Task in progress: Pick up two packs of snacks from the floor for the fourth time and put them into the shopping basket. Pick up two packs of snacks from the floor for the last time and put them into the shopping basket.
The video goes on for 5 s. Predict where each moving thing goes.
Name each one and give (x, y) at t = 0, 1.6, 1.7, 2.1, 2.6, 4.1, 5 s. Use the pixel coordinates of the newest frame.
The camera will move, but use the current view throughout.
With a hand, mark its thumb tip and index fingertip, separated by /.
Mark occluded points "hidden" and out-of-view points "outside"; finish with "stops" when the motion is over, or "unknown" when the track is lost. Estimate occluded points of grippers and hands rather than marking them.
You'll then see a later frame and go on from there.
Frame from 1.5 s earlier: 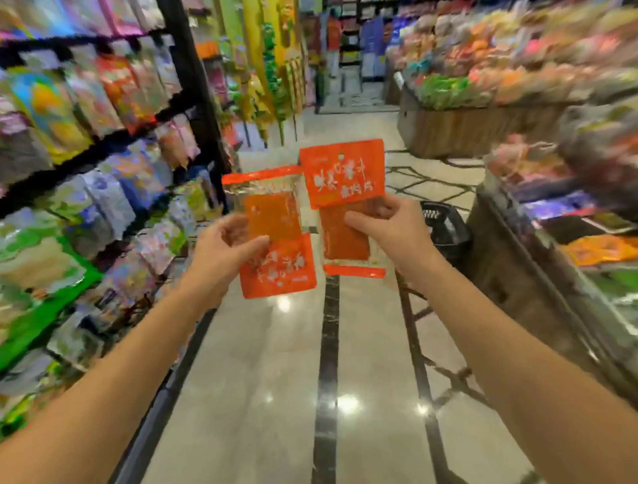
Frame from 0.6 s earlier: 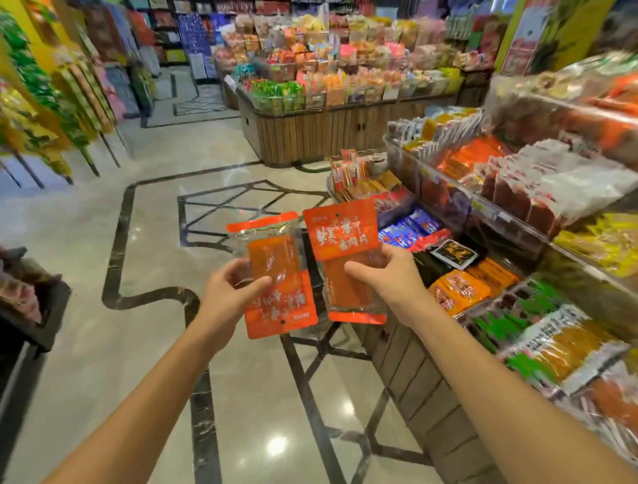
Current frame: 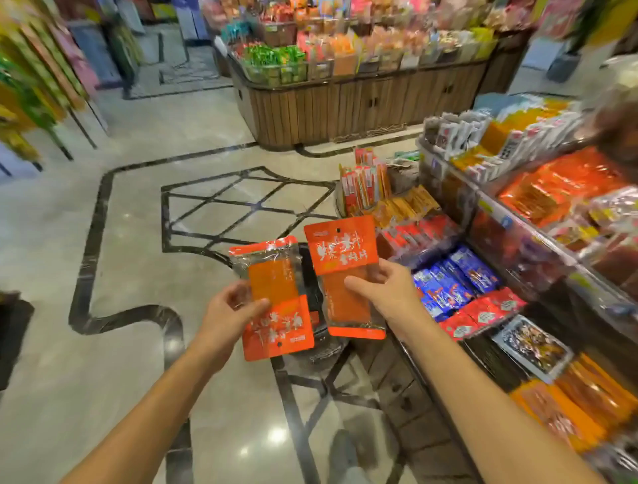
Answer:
orange snack pack: (272, 297) hidden (289, 321) (288, 323) (288, 323) hidden hidden
orange snack pack: (347, 277) (309, 324) (309, 323) (308, 320) (308, 320) hidden hidden
right hand: (348, 284)/(351, 270) (308, 325)/(312, 326) (311, 323)/(314, 323) (289, 270)/(289, 268) (203, 182)/(197, 180) unknown

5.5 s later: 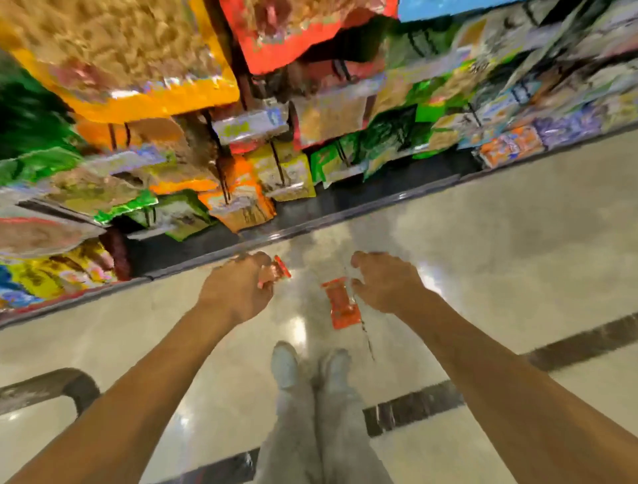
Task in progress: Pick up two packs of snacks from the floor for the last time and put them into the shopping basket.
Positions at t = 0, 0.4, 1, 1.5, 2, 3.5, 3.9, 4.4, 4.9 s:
orange snack pack: (273, 271) (273, 271) (269, 282) (292, 275) (443, 144) hidden hidden hidden hidden
orange snack pack: (341, 303) (341, 303) (339, 304) (353, 285) outside hidden hidden hidden hidden
left hand: (271, 281)/(270, 263) (275, 287)/(271, 274) (278, 283)/(260, 268) (297, 274)/(294, 270) (448, 147)/(453, 122) unknown
right hand: (352, 277)/(355, 261) (333, 299)/(341, 290) (333, 299)/(347, 294) (353, 282)/(356, 276) outside unknown

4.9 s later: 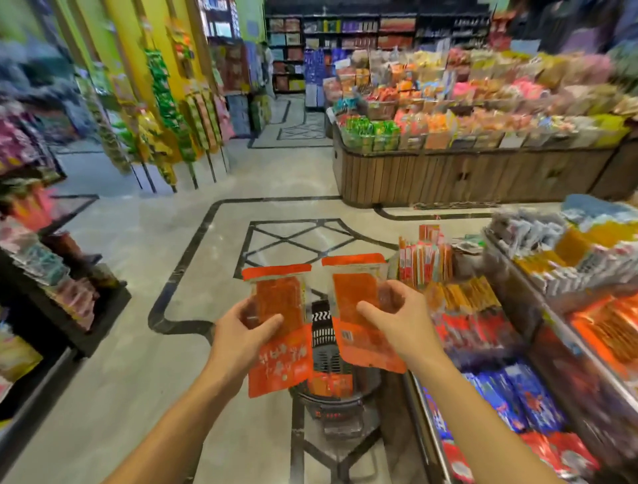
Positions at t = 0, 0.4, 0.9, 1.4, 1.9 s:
orange snack pack: (279, 327) (309, 262) (316, 304) (320, 377) (319, 378)
orange snack pack: (362, 311) (359, 250) (349, 301) (340, 377) (340, 384)
left hand: (285, 307)/(267, 289) (312, 255)/(305, 243) (316, 301)/(313, 295) (319, 372)/(316, 372) (325, 373)/(312, 372)
right hand: (359, 301)/(367, 290) (359, 248)/(365, 241) (348, 298)/(354, 297) (339, 373)/(343, 372) (342, 380)/(349, 378)

